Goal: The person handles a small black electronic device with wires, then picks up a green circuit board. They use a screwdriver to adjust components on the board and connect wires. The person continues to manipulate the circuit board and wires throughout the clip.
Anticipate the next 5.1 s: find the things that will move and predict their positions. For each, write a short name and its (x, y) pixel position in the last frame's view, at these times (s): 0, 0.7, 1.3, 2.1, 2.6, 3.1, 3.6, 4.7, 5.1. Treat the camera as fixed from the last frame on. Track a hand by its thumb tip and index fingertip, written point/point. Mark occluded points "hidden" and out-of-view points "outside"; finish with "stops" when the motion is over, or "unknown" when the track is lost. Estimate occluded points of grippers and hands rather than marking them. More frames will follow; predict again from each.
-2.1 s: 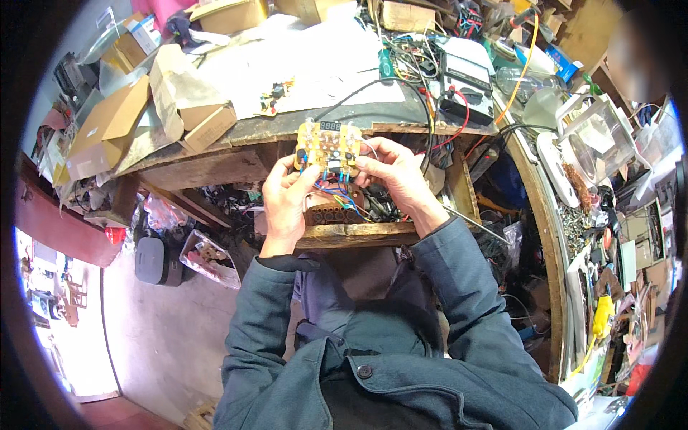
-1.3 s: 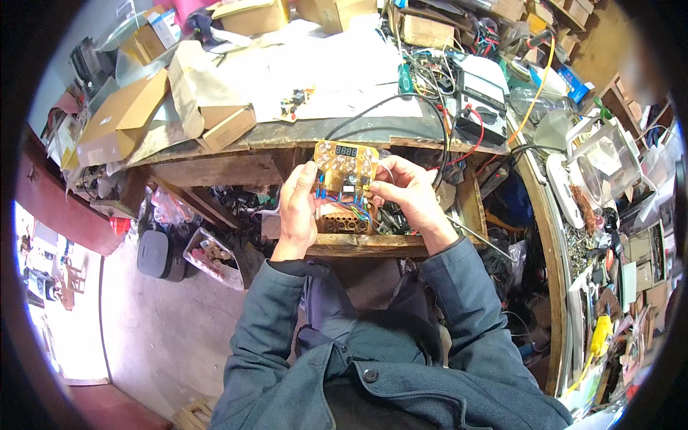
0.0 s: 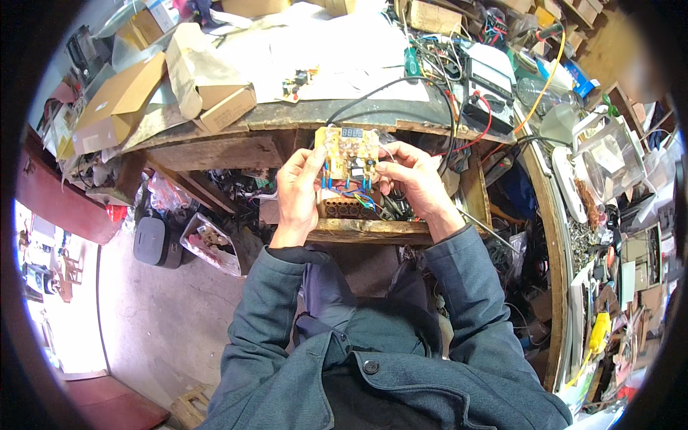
green and yellow circuit board with wires: (347, 154) (350, 149) (351, 147) (352, 156) (350, 171) (357, 177) (357, 180) (325, 167) (333, 170)
long screwdriver with black and yellow handle: (480, 224) (480, 224) (480, 224) (480, 224) (480, 224) (480, 224) (480, 224) (435, 194) (559, 54)
left hand: (318, 149)/(325, 159) (351, 169)/(334, 152) (349, 168)/(334, 149) (293, 141)/(340, 152) (314, 163)/(336, 151) (325, 175)/(343, 154) (326, 174)/(342, 156) (295, 151)/(320, 143) (304, 152)/(325, 144)
right hand: (379, 165)/(376, 155) (380, 164)/(380, 155) (376, 172)/(379, 156) (389, 173)/(384, 156) (369, 212)/(376, 167) (383, 190)/(389, 156) (384, 187)/(386, 161) (440, 202)/(443, 195) (561, 156)/(553, 161)

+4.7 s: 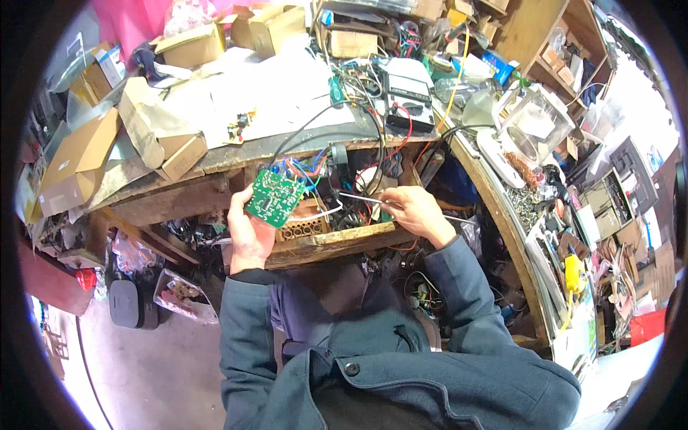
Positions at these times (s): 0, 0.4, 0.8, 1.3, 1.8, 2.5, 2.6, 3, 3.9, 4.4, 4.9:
green and yellow circuit board with wires: (274, 198) (282, 199) (289, 195) (288, 203) (282, 206) (277, 208) (277, 206) (265, 200) (255, 197) (257, 198) (291, 194)
long screwdriver with black and yellow handle: (376, 201) (452, 51) (465, 1) (378, 67) (347, 92) stops
multimeter probe with black lead: hidden hidden hidden hidden hidden hidden hidden (353, 68) (352, 172) stops
left hand: (246, 188)/(266, 177) (254, 188)/(271, 178) (250, 191)/(270, 180) (260, 189)/(279, 180) (258, 187)/(279, 178) (253, 189)/(274, 180) (253, 189)/(273, 179) (243, 184)/(261, 174) (236, 193)/(253, 185) (235, 194)/(250, 182) (252, 194)/(270, 176)
right hand: (383, 207)/(384, 201) (473, 135)/(467, 141) outside (371, 67)/(357, 59) (367, 81)/(364, 80) (367, 78)/(347, 76) (367, 77)/(344, 74) (372, 72)/(358, 70) (360, 188)/(359, 183) (299, 206)/(305, 196) (307, 191)/(302, 189)

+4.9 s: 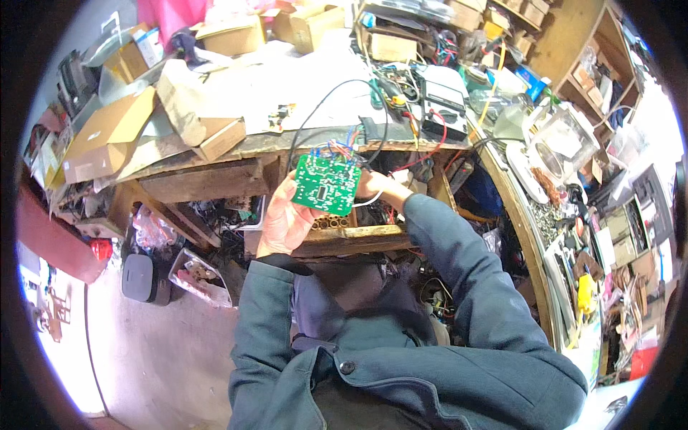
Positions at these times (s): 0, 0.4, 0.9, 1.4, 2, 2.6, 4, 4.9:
green and yellow circuit board with wires: (326, 185) (318, 178) (311, 177) (313, 178) (316, 181) (315, 182) (317, 182) (336, 201)
multimeter probe with black lead: (388, 171) (389, 170) (418, 190) (410, 192) (439, 160) (403, 199) (445, 176) (436, 162)
multimeter probe with red lead: hidden hidden hidden hidden (414, 206) hidden (412, 203) (442, 189)
left hand: (288, 181)/(307, 165) (278, 176)/(299, 164) (270, 176)/(295, 164) (272, 175)/(296, 165) (274, 177)/(297, 168) (275, 177)/(296, 168) (274, 177)/(298, 169) (327, 199)/(314, 170)
right hand: (339, 185)/(334, 183) (388, 186)/(387, 185) (431, 203)/(418, 184) (416, 199)/(406, 191) (439, 164)/(432, 154) (416, 206)/(414, 202) (433, 178)/(432, 163) (435, 188)/(433, 172)

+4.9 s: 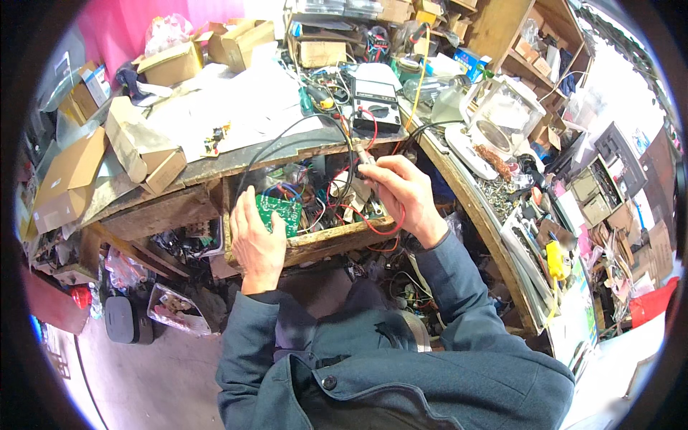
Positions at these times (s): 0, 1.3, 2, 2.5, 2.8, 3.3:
green and yellow circuit board with wires: (278, 214) (260, 215) (271, 219) (268, 182) (252, 139) (259, 150)
multimeter probe with black lead: (365, 159) (346, 241) (353, 221) (358, 213) (339, 214) (288, 181)
multimeter probe with red lead: (374, 185) (353, 251) (353, 240) (354, 234) (346, 228) (297, 195)
left hand: (269, 213)/(252, 188) (286, 228)/(272, 217) (255, 204)/(252, 203) (245, 159)/(247, 153) (223, 135)/(223, 131) (232, 144)/(230, 143)
right hand: (369, 185)/(363, 169) (365, 226)/(358, 223) (373, 216)/(368, 206) (370, 210)/(363, 203) (360, 207)/(354, 199) (292, 180)/(290, 176)

